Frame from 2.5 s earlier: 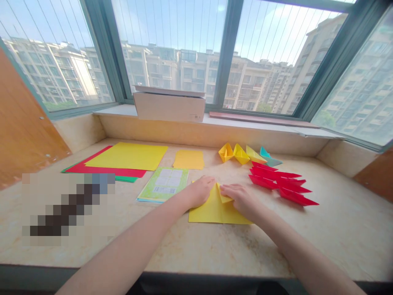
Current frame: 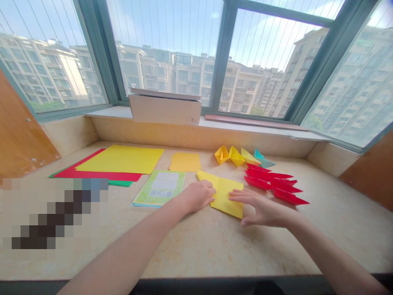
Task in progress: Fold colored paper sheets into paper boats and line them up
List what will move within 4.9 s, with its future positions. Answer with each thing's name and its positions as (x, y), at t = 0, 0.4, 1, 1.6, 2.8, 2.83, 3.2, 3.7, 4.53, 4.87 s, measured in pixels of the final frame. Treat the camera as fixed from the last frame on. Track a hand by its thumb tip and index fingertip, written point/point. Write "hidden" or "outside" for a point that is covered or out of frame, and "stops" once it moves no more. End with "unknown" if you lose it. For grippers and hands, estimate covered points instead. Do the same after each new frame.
yellow folded paper sheet: (223, 193) (222, 190) (217, 187) (216, 187) (218, 187) stops
left hand: (214, 199)/(211, 199) (214, 200)/(211, 201) (216, 200)/(212, 201) (217, 201)/(215, 193) (216, 196)/(221, 191) (216, 196)/(220, 192) (215, 196)/(220, 192) (216, 195)/(217, 192) (215, 195)/(218, 193) (215, 195)/(217, 188)
right hand: (243, 226)/(230, 199) (241, 208)/(232, 200) (228, 188)/(232, 195) (223, 187)/(225, 190) (226, 183)/(223, 180) (227, 184)/(224, 180) (231, 191)/(234, 184) (232, 190)/(233, 189) (228, 191)/(227, 185) (229, 191)/(227, 184)

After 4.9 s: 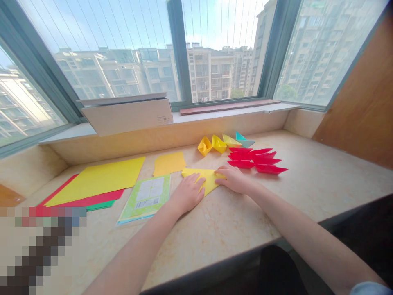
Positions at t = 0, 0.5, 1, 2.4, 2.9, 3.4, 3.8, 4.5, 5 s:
left hand: (204, 189)/(205, 181) (204, 189)/(207, 182) (204, 189)/(208, 185) (204, 190)/(208, 181) (204, 190)/(206, 181) (199, 184)/(201, 172) (193, 176)/(195, 163) (194, 186)/(199, 189) (196, 200)/(199, 190)
right hand: (216, 180)/(214, 175) (216, 182)/(214, 168) (217, 173)/(216, 174) (219, 182)/(221, 189) unknown

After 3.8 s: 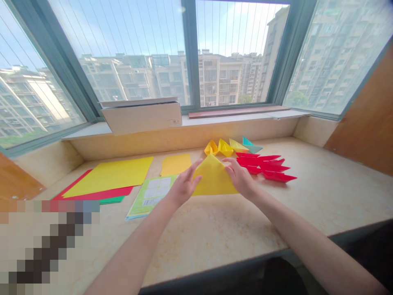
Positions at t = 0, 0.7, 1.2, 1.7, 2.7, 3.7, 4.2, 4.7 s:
yellow folded paper sheet: (212, 177) (209, 188) (212, 188) (211, 182) (209, 182) (210, 183) (209, 184) (207, 187)
left hand: (200, 178)/(202, 165) (200, 188)/(204, 191) (201, 202)/(204, 192) (196, 187)/(196, 191) (200, 191)/(206, 189) (216, 214)/(215, 197) (216, 214)/(214, 199) (210, 212)/(210, 205)
right hand: (227, 168)/(222, 165) (221, 189)/(211, 188) (228, 199)/(220, 190) (229, 182)/(226, 185) (227, 188)/(216, 188) (222, 188)/(219, 188) (225, 184)/(221, 183) (217, 191)/(219, 194)

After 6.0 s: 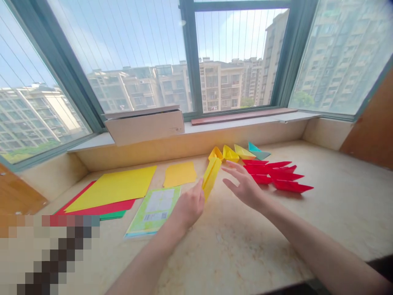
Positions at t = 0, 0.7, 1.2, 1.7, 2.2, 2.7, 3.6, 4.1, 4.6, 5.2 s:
yellow folded paper sheet: (211, 176) (212, 185) (214, 187) (214, 192) (212, 192) (210, 193) (207, 194) (215, 195) (216, 199) (212, 201)
left hand: (203, 192)/(206, 181) (206, 188)/(207, 176) (216, 192)/(211, 183) (215, 192)/(212, 193) (210, 188)/(213, 176) (215, 201)/(219, 187) (202, 195)/(198, 174) (204, 201)/(216, 190) unknown
right hand: (225, 181)/(221, 170) (221, 189)/(212, 178) (225, 182)/(223, 168) (222, 189)/(218, 181) (220, 203)/(209, 184) (223, 196)/(213, 185) (227, 195)/(228, 199) (228, 197)/(230, 197) (228, 196)/(228, 196) (228, 205)/(228, 203)

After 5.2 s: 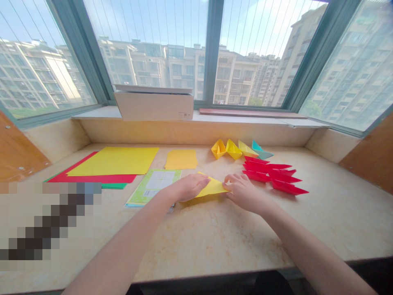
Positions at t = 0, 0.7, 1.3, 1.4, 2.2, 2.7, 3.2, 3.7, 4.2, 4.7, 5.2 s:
yellow folded paper sheet: (210, 188) (207, 184) (207, 184) (207, 185) (212, 180) (219, 162) (220, 162) (220, 158) (219, 157) stops
left hand: (209, 180)/(210, 187) (184, 188)/(180, 187) (188, 193)/(182, 194) (188, 194)/(184, 194) (190, 186)/(184, 183) (195, 164)/(196, 152) (193, 166)/(199, 156) (198, 172)/(201, 160) (195, 163)/(192, 152) (193, 161)/(192, 166) (192, 161)/(181, 154)
right hand: (224, 193)/(224, 192) (234, 190)/(231, 191) (228, 192)/(235, 200) (228, 190)/(235, 199) (231, 178)/(234, 183) (238, 168)/(238, 172) (240, 167)/(236, 167) (245, 164)/(243, 162) (242, 166)/(242, 166) (243, 166)/(243, 167) (243, 168)/(238, 165)

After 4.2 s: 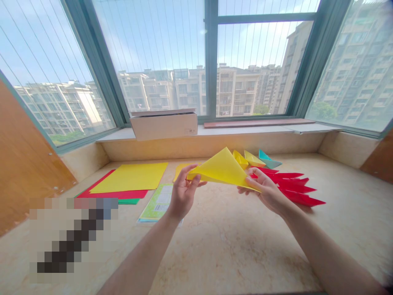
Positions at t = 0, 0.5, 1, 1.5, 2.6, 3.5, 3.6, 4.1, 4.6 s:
yellow folded paper sheet: (223, 169) (222, 169) (222, 167) (220, 166) (228, 179) (234, 186) (233, 187) (236, 187) (231, 176)
left hand: (200, 176)/(198, 166) (199, 174)/(198, 179) (197, 174)/(187, 169) (193, 171)/(192, 173) (200, 174)/(198, 176) (212, 185)/(211, 176) (211, 185)/(211, 178) (210, 188)/(214, 182) (211, 187)/(213, 190)
right hand: (247, 177)/(248, 177) (248, 177)/(249, 178) (248, 179)/(244, 176) (250, 181)/(242, 178) (255, 176)/(251, 170) (249, 175)/(249, 167) (248, 176)/(247, 171) (250, 178)/(247, 175) (255, 169)/(247, 168)

